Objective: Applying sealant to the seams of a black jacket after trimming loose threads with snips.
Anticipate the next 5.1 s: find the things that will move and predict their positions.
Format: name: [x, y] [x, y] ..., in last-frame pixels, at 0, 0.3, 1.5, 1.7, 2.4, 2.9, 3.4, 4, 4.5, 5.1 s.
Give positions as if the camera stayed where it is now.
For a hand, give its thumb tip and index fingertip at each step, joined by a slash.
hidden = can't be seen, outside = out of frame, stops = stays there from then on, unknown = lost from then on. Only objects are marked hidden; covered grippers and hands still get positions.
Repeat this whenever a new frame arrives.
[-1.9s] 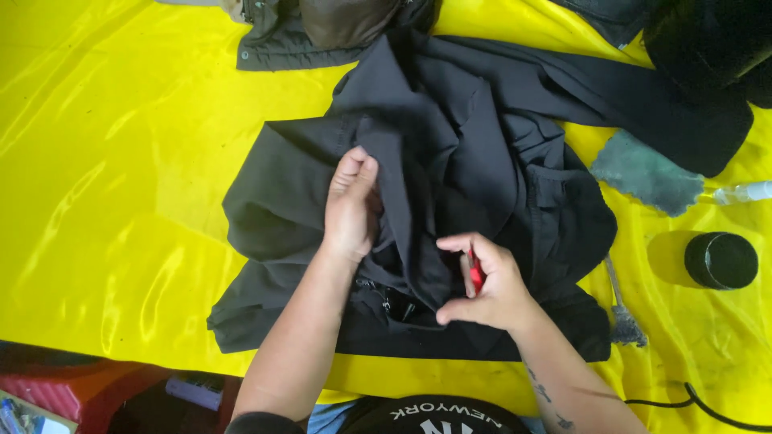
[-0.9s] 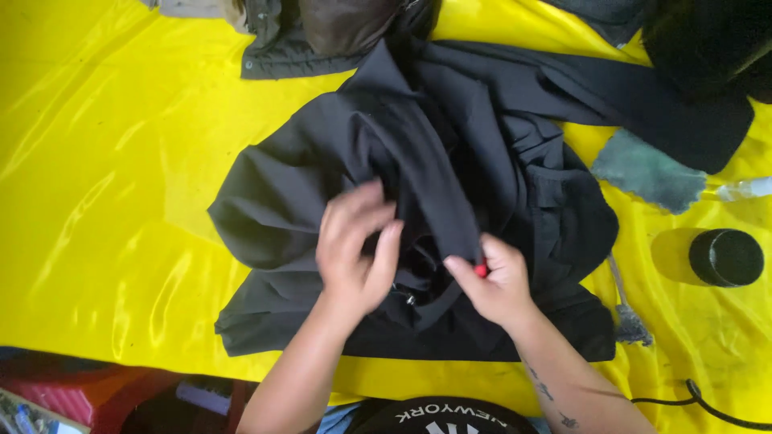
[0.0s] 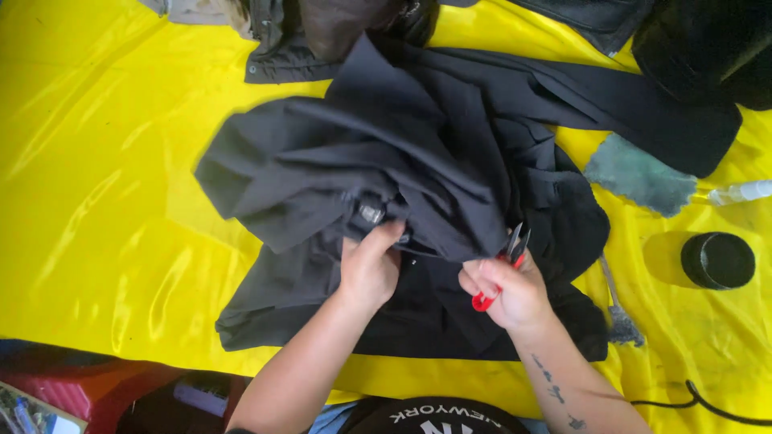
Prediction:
red-handled thread snips: [502, 268] [512, 251] [487, 262] [488, 263] [479, 269] [519, 254] [481, 254] [477, 250] [478, 252] [485, 248]
left hand: [402, 223]/[390, 192] [435, 317]/[423, 326] [359, 248]/[378, 247] [409, 267]/[412, 246] [448, 284]/[436, 222] [425, 213]/[422, 199] [431, 214]/[432, 197] [446, 212]/[444, 212] [451, 212]/[448, 221] [444, 230]/[442, 209]
right hand: [477, 265]/[488, 277] [495, 242]/[508, 255] [473, 245]/[477, 243] [470, 242]/[476, 239] [462, 246]/[462, 242] [544, 209]/[521, 213] [457, 261]/[467, 231] [456, 251]/[458, 225] [459, 253]/[456, 230] [461, 250]/[463, 227]

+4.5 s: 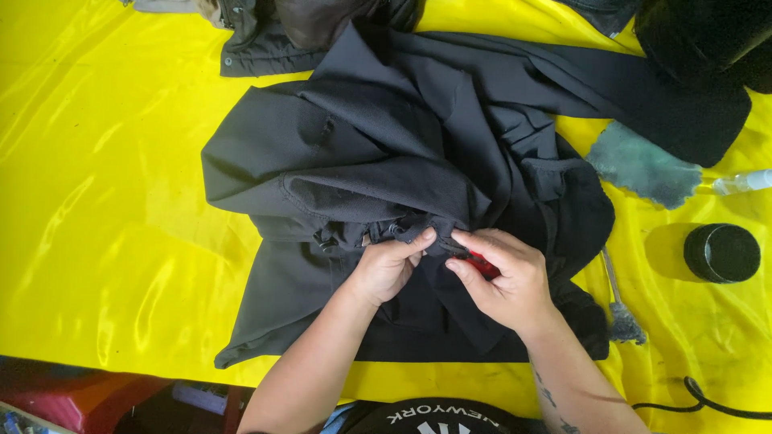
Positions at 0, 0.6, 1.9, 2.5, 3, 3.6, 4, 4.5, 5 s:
black jacket: [416, 197] [414, 199] [416, 201] [413, 206] [418, 204] [425, 206] [433, 224] stops
red-handled thread snips: [474, 258] [481, 254] [503, 241] [497, 253] [563, 237] [549, 245] [518, 255] [541, 242] [515, 243]
left hand: [445, 218]/[441, 228] [437, 234]/[435, 212] [455, 247]/[430, 229] [459, 269]/[464, 265] [485, 353]/[480, 298] [419, 217]/[413, 154] [389, 231]/[361, 224] [395, 266]/[381, 192] [384, 210]/[382, 223]
right hand: [454, 259]/[451, 235] [456, 256]/[458, 231] [471, 247]/[486, 212] [458, 251]/[470, 227] [538, 215]/[538, 209] [526, 231]/[520, 224] [462, 272]/[479, 244] [511, 224]/[519, 216] [494, 241]/[495, 229]

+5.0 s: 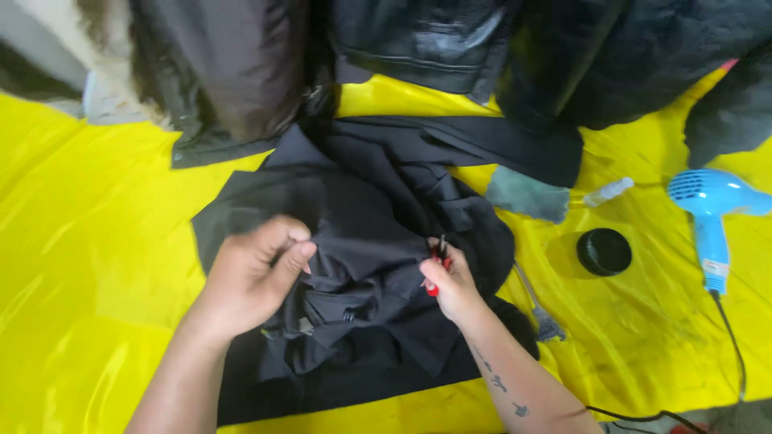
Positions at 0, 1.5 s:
black jacket: [362, 259] [339, 248]
left hand: [309, 245]/[311, 256] [282, 228]/[283, 206]
right hand: [420, 266]/[421, 257] [412, 260]/[419, 235]

